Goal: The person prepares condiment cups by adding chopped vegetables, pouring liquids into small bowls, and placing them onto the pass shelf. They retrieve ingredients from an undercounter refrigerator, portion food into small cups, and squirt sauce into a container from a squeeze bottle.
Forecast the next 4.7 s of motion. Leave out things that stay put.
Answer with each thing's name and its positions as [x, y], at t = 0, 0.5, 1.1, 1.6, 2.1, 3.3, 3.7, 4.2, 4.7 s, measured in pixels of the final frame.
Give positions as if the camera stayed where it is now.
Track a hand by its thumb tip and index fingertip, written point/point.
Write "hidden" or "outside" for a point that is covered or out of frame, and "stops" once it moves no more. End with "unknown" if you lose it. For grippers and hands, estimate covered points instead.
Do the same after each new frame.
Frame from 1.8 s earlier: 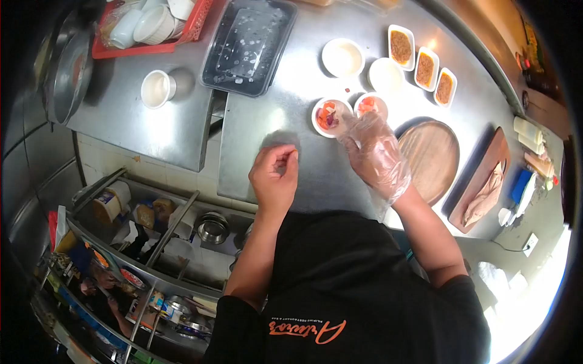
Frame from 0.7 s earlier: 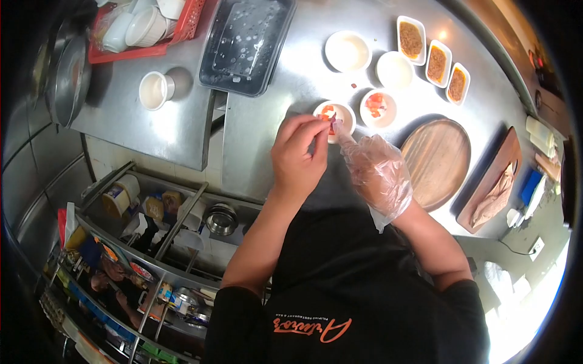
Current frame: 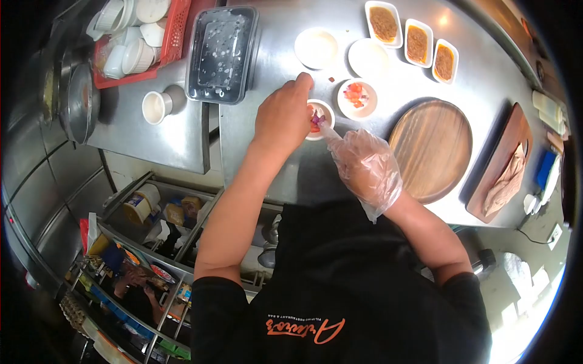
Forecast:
left hand: [308, 111]/[304, 93] [309, 108]/[305, 99] [306, 109]/[304, 101] [305, 110]/[302, 101] [302, 104]/[303, 97] [301, 123]/[309, 102] [306, 102]/[303, 92] [296, 107]/[303, 90] [266, 136]/[263, 127]
right hand: [346, 153]/[331, 124] [344, 155]/[335, 143] [342, 158]/[334, 146] [347, 162]/[337, 149] [351, 164]/[345, 155] [355, 164]/[350, 156] [354, 165]/[352, 159] [356, 168]/[353, 157] [315, 134]/[311, 114]

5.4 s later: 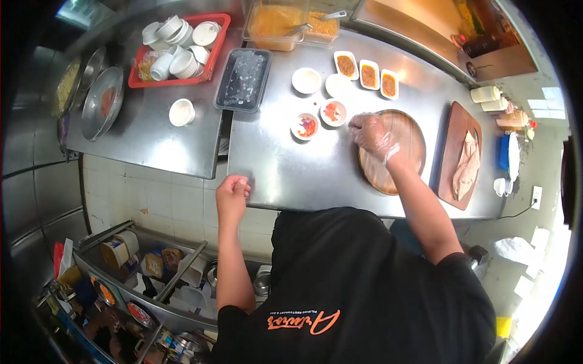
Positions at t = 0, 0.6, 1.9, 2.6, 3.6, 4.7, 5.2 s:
white round cup for brown sauce: [306, 81] [306, 81] [306, 81] [306, 81] [306, 81] [308, 80] [471, 180]
left hand: [243, 179]/[245, 180] [283, 111]/[283, 109] [290, 119]/[288, 119] [440, 305]/[440, 305] [475, 190]/[473, 184] [307, 92]/[298, 84] [465, 180]/[465, 169]
right hand: [355, 127]/[353, 125] [360, 100]/[356, 96] [381, 172]/[382, 160] [388, 281]/[388, 279] [417, 301]/[420, 297] [481, 203]/[485, 200] [437, 259]/[435, 259]

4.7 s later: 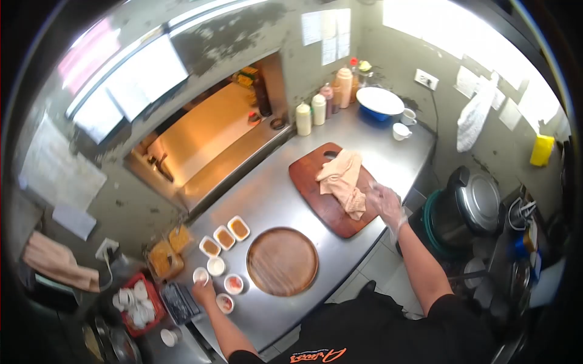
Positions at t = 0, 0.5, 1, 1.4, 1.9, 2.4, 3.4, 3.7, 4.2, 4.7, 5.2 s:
white round cup for brown sauce: [201, 276] [329, 214] [468, 187] [510, 201] [526, 245] [524, 253] [527, 251] [530, 250] [531, 254] [534, 256] [539, 258]
blue-rimmed white container lid: hidden [539, 264] [539, 264] [539, 264] [544, 263] [548, 258] [553, 250] stops
left hand: [210, 280]/[203, 280] [328, 217]/[321, 210] [463, 193]/[461, 177] [502, 210]/[507, 189] [518, 254]/[522, 237] [517, 261]/[521, 245] [520, 259]/[524, 243] [523, 259]/[527, 242] [524, 264]/[528, 247] [526, 266]/[530, 249] [530, 267]/[537, 246]
right hand: [370, 197]/[375, 186] [424, 245]/[427, 244] [503, 248]/[505, 248] [527, 278]/[530, 276] [536, 276]/[537, 273] [534, 272]/[538, 267] [540, 270]/[538, 272] [539, 268]/[538, 267] [541, 268]/[542, 266] [541, 273]/[541, 272] [540, 274]/[541, 273]

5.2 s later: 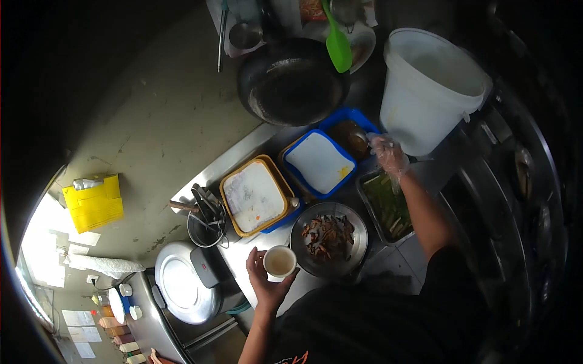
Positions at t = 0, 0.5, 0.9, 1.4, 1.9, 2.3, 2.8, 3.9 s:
white round cup for brown sauce: [280, 262] [324, 184] [333, 158] [349, 144] [350, 140] [342, 143] [298, 156] [198, 339]
metal ladle: [363, 139] [370, 136] [368, 127] [373, 124] [367, 125] [372, 119] [361, 137] hidden
left hand: [297, 271]/[255, 247] [337, 196]/[307, 164] [343, 165]/[319, 138] [359, 149]/[328, 123] [361, 148]/[328, 121] [352, 150]/[319, 125] [313, 166]/[269, 138] [195, 362]/[172, 363]
right hand: [376, 144]/[375, 138] [377, 137]/[375, 136] [395, 124]/[386, 126] [395, 136]/[392, 132] [386, 152]/[381, 138] [404, 132]/[393, 130] [352, 161]/[358, 158] outside

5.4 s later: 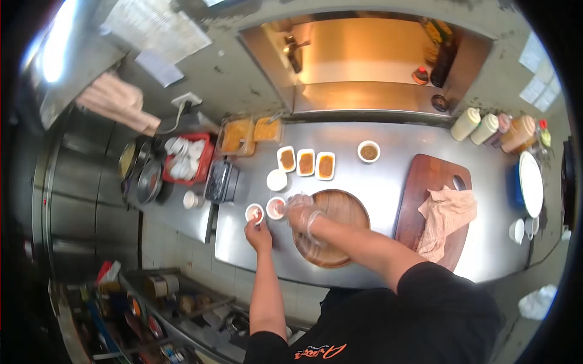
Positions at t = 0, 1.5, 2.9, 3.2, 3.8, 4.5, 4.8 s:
white cup of chopped tomato and onion: [254, 214] [355, 113] [461, 202] [508, 171] [538, 198] [528, 205] [531, 207]
white cup of chopped tomato: [277, 208] [392, 130] [399, 135] stops
red-capped bottle of amber liquid: [534, 138] [534, 138] [536, 139] hidden [546, 198] [548, 204] [544, 202]
left hand: [262, 222]/[257, 216] [354, 134]/[352, 127] [453, 218]/[445, 196] [493, 190]/[486, 152] [525, 209]/[517, 153] [516, 215]/[515, 160] [523, 222]/[519, 159]
right hand: [290, 212]/[288, 210] [396, 143]/[395, 139] [531, 129]/[538, 133] unknown

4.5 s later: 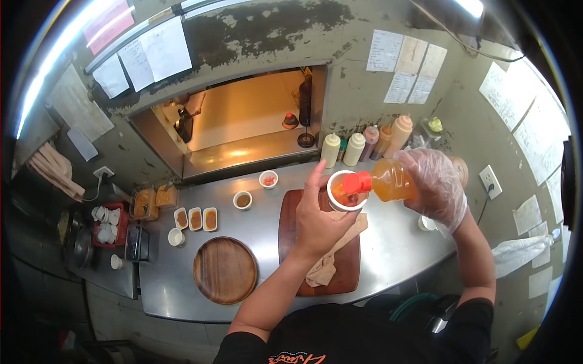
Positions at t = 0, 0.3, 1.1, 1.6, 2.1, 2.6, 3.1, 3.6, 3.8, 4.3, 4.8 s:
white cup of chopped tomato and onion: [347, 192] [344, 190] [252, 175] [198, 162] [191, 157] [191, 157] [191, 157] [191, 157] [191, 157] [191, 157] hidden
white cup of chopped tomato: [268, 179] [268, 179] [268, 179] [268, 179] [261, 178] [208, 153] stops
white round cup for brown sauce: [242, 200] [242, 200] [242, 200] [242, 200] [242, 200] [242, 200] [240, 200] [225, 148] stops
white round cup of white sauce: [176, 237] [176, 237] [176, 237] [176, 237] [176, 237] [176, 237] [175, 235] [173, 239] [174, 241] [175, 231] [177, 221]
rectangular white dish of orange sauce: [195, 219] [195, 219] [195, 219] [195, 219] [195, 219] [195, 219] [195, 219] [195, 219] [195, 219] [198, 216] [212, 133]
rectangular white dish of orange sauce: [210, 219] [210, 219] [210, 219] [210, 219] [210, 219] [210, 219] [210, 219] [210, 219] [210, 219] [224, 205] [253, 128]
red-capped bottle of amber liquid: [401, 179] [395, 181] [389, 170] [393, 165] stops
left hand: [355, 207]/[322, 160] [356, 209]/[316, 158] [257, 181]/[231, 158] [202, 163]/[185, 154] [195, 164]/[177, 155] [210, 215]/[200, 200] [184, 241]/[166, 230] [184, 244]/[167, 238] [191, 247]/[168, 239] [197, 226]/[196, 199] [210, 146]/[212, 119]
right hand: [411, 191]/[402, 155] [405, 194]/[397, 156] [386, 161]/[398, 147] [288, 192]/[297, 165] [259, 182]/[254, 164] [207, 160]/[209, 141] [232, 204]/[220, 187] [216, 155]/[216, 138] [205, 202]/[201, 179] [222, 209]/[213, 186] [253, 135]/[244, 114]

